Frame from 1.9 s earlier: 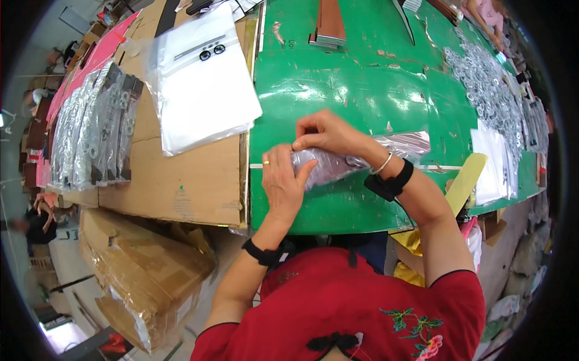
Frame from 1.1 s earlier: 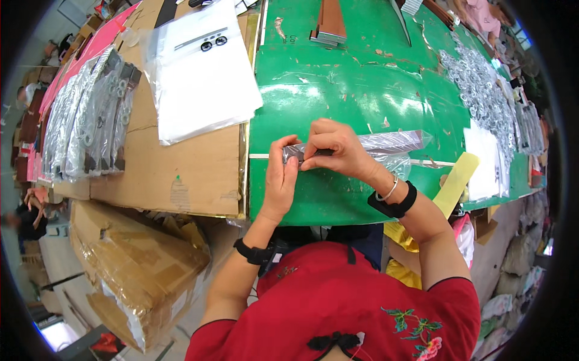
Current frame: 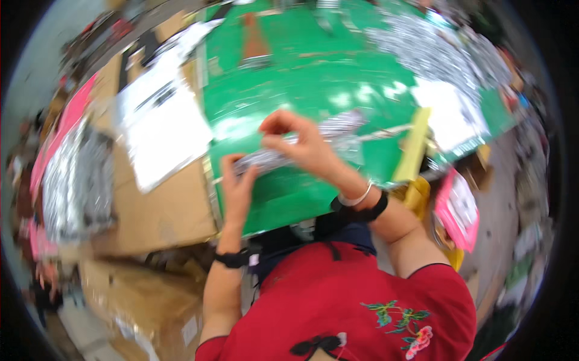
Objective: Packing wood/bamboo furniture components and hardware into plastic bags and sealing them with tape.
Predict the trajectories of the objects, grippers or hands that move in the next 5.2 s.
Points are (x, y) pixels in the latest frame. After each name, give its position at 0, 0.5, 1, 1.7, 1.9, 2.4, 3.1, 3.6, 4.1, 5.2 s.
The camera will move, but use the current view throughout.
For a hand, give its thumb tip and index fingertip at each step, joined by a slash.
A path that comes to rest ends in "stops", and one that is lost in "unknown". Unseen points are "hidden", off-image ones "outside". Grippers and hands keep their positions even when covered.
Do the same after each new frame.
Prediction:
brown wooden slats in clear plastic bag: (299, 143) (297, 139) (293, 137) (287, 138) (287, 137) (288, 138) (287, 134) (305, 134) (311, 143) (309, 143)
piece of clear tape: hidden hidden hidden (426, 169) (424, 170) (418, 171) (415, 167) (375, 199) (262, 161) (279, 170)
left hand: (255, 167)/(245, 159) (238, 163)/(232, 157) (236, 165)/(229, 159) (229, 168)/(222, 160) (228, 168)/(221, 160) (227, 168)/(221, 161) (229, 161)/(222, 155) (257, 158)/(245, 152) (278, 169)/(245, 156) (281, 168)/(267, 163)
right hand: (266, 143)/(264, 133) (427, 162)/(435, 158) (417, 149)/(424, 146) (430, 182)/(428, 176) (426, 179)/(424, 175) (421, 173)/(417, 174) (416, 167)/(412, 169) (382, 200)/(380, 202) (261, 156)/(266, 158) (284, 168)/(289, 164)

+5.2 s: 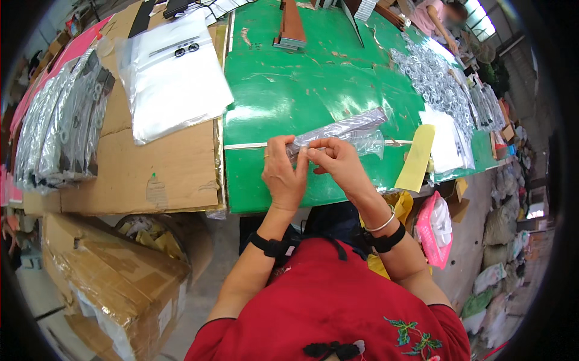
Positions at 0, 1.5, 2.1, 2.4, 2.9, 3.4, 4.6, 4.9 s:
brown wooden slats in clear plastic bag: (337, 132) (337, 130) (300, 133) (298, 131) (299, 126) (294, 129) (311, 145) (308, 149)
left hand: (304, 149)/(291, 140) (293, 153)/(280, 137) (248, 144)/(239, 137) (256, 149)/(246, 131) (287, 122)/(277, 110) (289, 109)/(280, 118) (307, 135)/(298, 139) (306, 138)/(296, 142)
right hand: (309, 149)/(310, 148) (299, 159)/(306, 141) (351, 143)/(373, 117) (345, 113)/(347, 107) (334, 116)/(337, 105) (338, 107)/(341, 110) (353, 133)/(354, 133) (356, 134)/(358, 126)

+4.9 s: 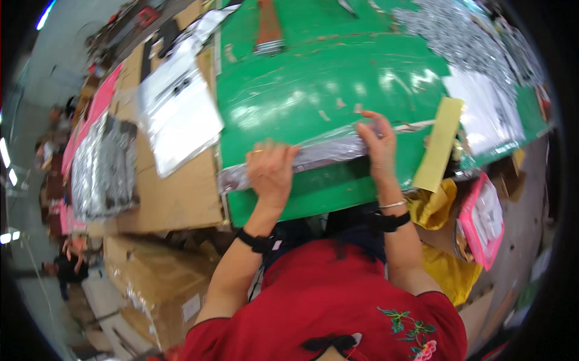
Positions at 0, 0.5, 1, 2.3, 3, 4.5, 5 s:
brown wooden slats in clear plastic bag: (300, 157) (301, 159) (295, 162) (306, 158) (290, 172) (337, 186) (388, 177)
left hand: (294, 147)/(285, 153) (300, 149)/(289, 153) (241, 187)/(231, 179) (227, 150)/(210, 128) (340, 168)/(347, 125) (368, 178)/(357, 159) (421, 170)/(410, 165)
right hand: (357, 128)/(360, 116) (362, 122)/(364, 106) (364, 121)/(365, 105) (365, 122)/(367, 107) (358, 125)/(359, 108) (385, 154)/(391, 127) (442, 161)/(453, 156)

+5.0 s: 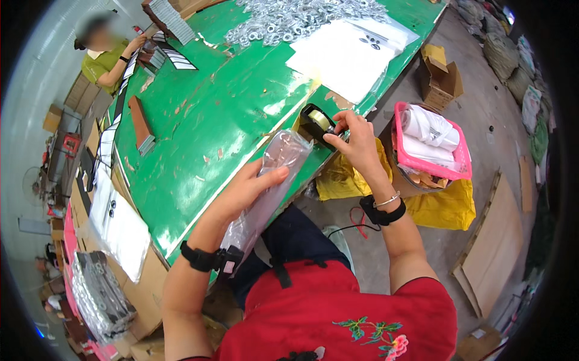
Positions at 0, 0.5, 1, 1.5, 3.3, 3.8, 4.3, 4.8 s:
brown wooden slats in clear plastic bag: (264, 197) (282, 178) (290, 186) (290, 187) (272, 205) (268, 206) (265, 209) (269, 199)
piece of clear tape: hidden (346, 142) (345, 151) (339, 147) (289, 172) (294, 171) (280, 168) (280, 162)
left hand: (287, 170)/(286, 169) (312, 140)/(305, 147) (316, 154)/(311, 155) (319, 155)/(311, 156) (298, 186)/(272, 177) (290, 177)/(266, 170) (290, 179)/(265, 172) (295, 175)/(252, 145)
right hand: (328, 136)/(336, 123) (349, 149)/(352, 139) (349, 153)/(346, 148) (344, 152)/(344, 152) (293, 176)/(300, 170) (297, 175)/(304, 169) (285, 170)/(290, 173) (283, 162)/(292, 166)

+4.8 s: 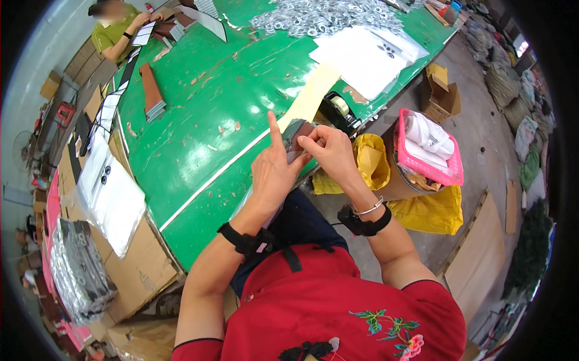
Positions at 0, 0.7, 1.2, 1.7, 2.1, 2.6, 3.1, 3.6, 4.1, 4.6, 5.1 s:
brown wooden slats in clear plastic bag: (282, 176) (277, 184) (268, 189) (261, 194) (246, 198) (227, 197) (232, 180) (239, 171) (228, 174) stops
yellow backing paper sheet: (310, 97) (310, 97) (310, 97) (310, 97) (310, 97) (310, 97) (310, 97) (310, 97) (316, 36) (306, 125) (338, 198)
piece of clear tape: (298, 141) (293, 136) (290, 130) hidden hidden hidden hidden hidden hidden hidden hidden
left hand: (310, 155)/(272, 122) (302, 151)/(283, 110) (294, 151)/(277, 113) (289, 154)/(278, 123) (265, 153)/(255, 128) (230, 150)/(206, 119) (232, 240)/(191, 205) (232, 222)/(211, 191) (237, 209)/(199, 175) (267, 160)/(278, 146) (333, 195)/(335, 187)
right hand: (301, 141)/(308, 147) (299, 139)/(304, 136) (302, 145)/(299, 126) (298, 153)/(292, 124) (290, 155)/(295, 107) (264, 145)/(239, 126) (258, 178)/(222, 161) (298, 147)/(277, 133) (339, 30)/(329, 30) (334, 88)/(326, 84) (340, 204)/(339, 193)

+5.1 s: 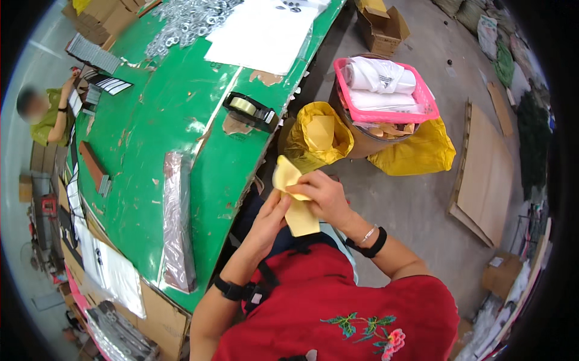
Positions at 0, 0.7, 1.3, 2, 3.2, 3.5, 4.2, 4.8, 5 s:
brown wooden slats in clear plastic bag: (177, 221) (177, 221) (177, 221) (178, 224) (164, 219) (164, 219) (164, 219) (164, 219) (166, 223)
yellow backing paper sheet: (295, 194) (324, 132) hidden hidden hidden hidden hidden hidden hidden
piece of clear tape: hidden hidden hidden hidden hidden hidden (286, 124) (286, 172) (205, 182)
left hand: (285, 196)/(289, 182) (297, 233)/(295, 207) (285, 240)/(274, 210) (211, 235)/(170, 221) (251, 172)/(236, 131) (260, 143)/(253, 99) (261, 146)/(275, 113) (200, 217)/(165, 201) (199, 224)/(170, 217)
right hand: (299, 200)/(292, 190) (317, 142)/(317, 139) (331, 128)/(332, 131) (192, 220)/(174, 222) (266, 123)/(270, 99) (265, 113)/(264, 94) (290, 126)/(289, 124) (288, 174)/(292, 172) (212, 189)/(217, 184)

